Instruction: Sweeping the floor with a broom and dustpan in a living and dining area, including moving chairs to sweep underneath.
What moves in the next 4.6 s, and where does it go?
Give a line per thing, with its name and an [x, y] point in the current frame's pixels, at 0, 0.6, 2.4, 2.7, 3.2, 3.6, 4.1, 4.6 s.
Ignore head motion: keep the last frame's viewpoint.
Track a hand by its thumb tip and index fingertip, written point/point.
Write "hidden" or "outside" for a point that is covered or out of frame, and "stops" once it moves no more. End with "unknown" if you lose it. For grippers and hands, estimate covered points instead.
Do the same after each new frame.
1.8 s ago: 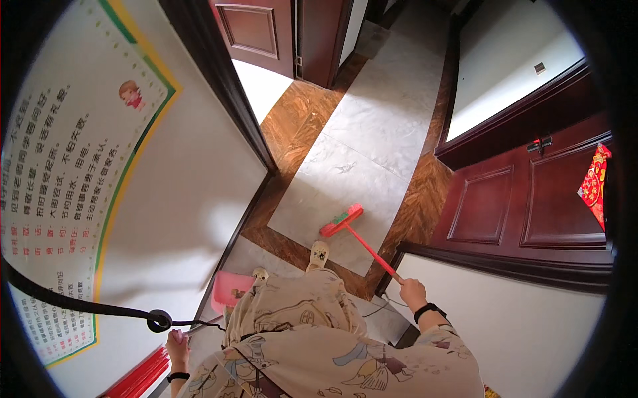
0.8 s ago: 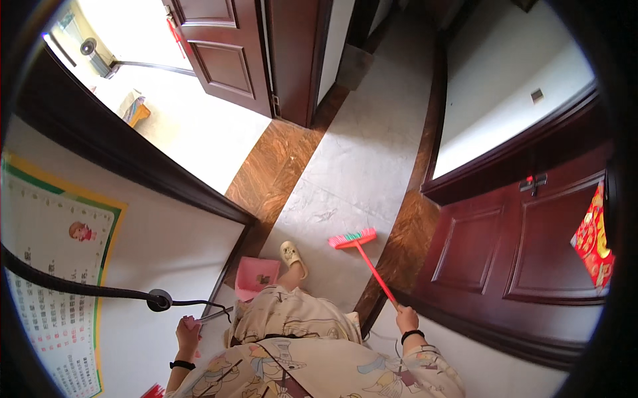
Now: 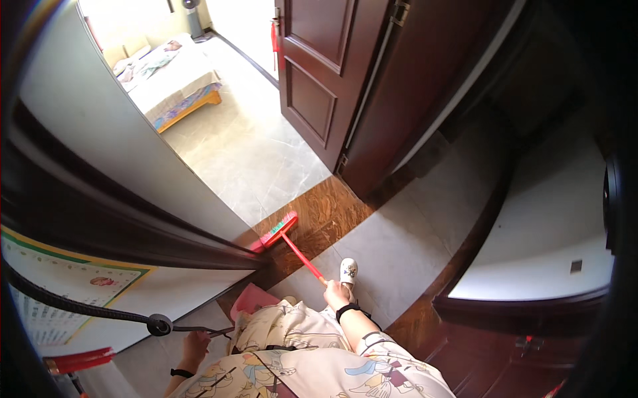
red broom: [293, 247] [385, 232] [390, 216] [394, 280] [422, 256] [433, 226] [414, 299] [434, 293]
pink long-handled dustpan: [251, 301] [272, 299] [336, 222] [345, 215] [367, 221] [406, 218] [441, 204] [463, 207]
left hand: [209, 340]/[205, 336] [236, 341]/[228, 341] [302, 222]/[296, 215] [312, 202]/[308, 197] [331, 198]/[328, 191] [392, 185]/[390, 181] [436, 179]/[435, 173] [461, 179]/[462, 179]
right hand: [329, 288]/[329, 287] [435, 263]/[432, 261] [406, 271]/[405, 269] [386, 342]/[385, 340] [398, 323]/[403, 314] [429, 270]/[428, 266] [389, 347]/[386, 352] [400, 311]/[398, 315]

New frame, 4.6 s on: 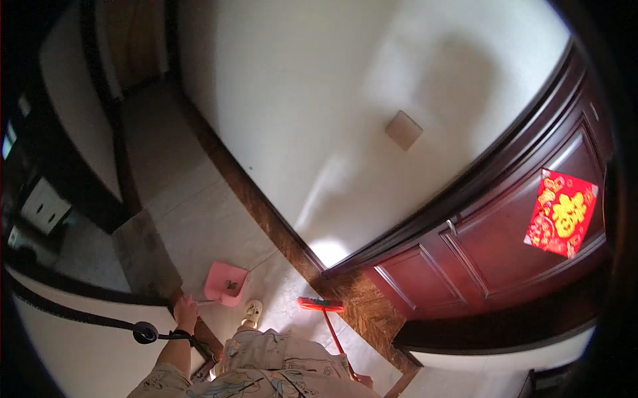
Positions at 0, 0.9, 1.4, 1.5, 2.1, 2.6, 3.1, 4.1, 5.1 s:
red broom: [329, 323] [328, 339] [334, 349] [333, 351] [335, 344] [324, 316] [240, 269] [231, 195] [178, 182]
pink long-handled dustpan: [225, 284] [239, 276] [239, 276] [239, 276] [235, 280] [219, 297] [197, 315] [197, 279] [160, 254]
left hand: [191, 301]/[189, 293] [349, 181]/[355, 161] [347, 187]/[349, 156] [302, 212]/[299, 186] [197, 303]/[185, 297] [169, 326]/[165, 319] [191, 351]/[179, 341] [170, 336]/[174, 340] [143, 284]/[143, 290]
right hand: [350, 379]/[353, 375] [321, 372]/[321, 372] [326, 372]/[326, 372] [327, 374]/[327, 374] [347, 382]/[346, 382] [354, 360]/[355, 361] [298, 299]/[296, 298] [285, 187]/[280, 189] [222, 159]/[218, 162]

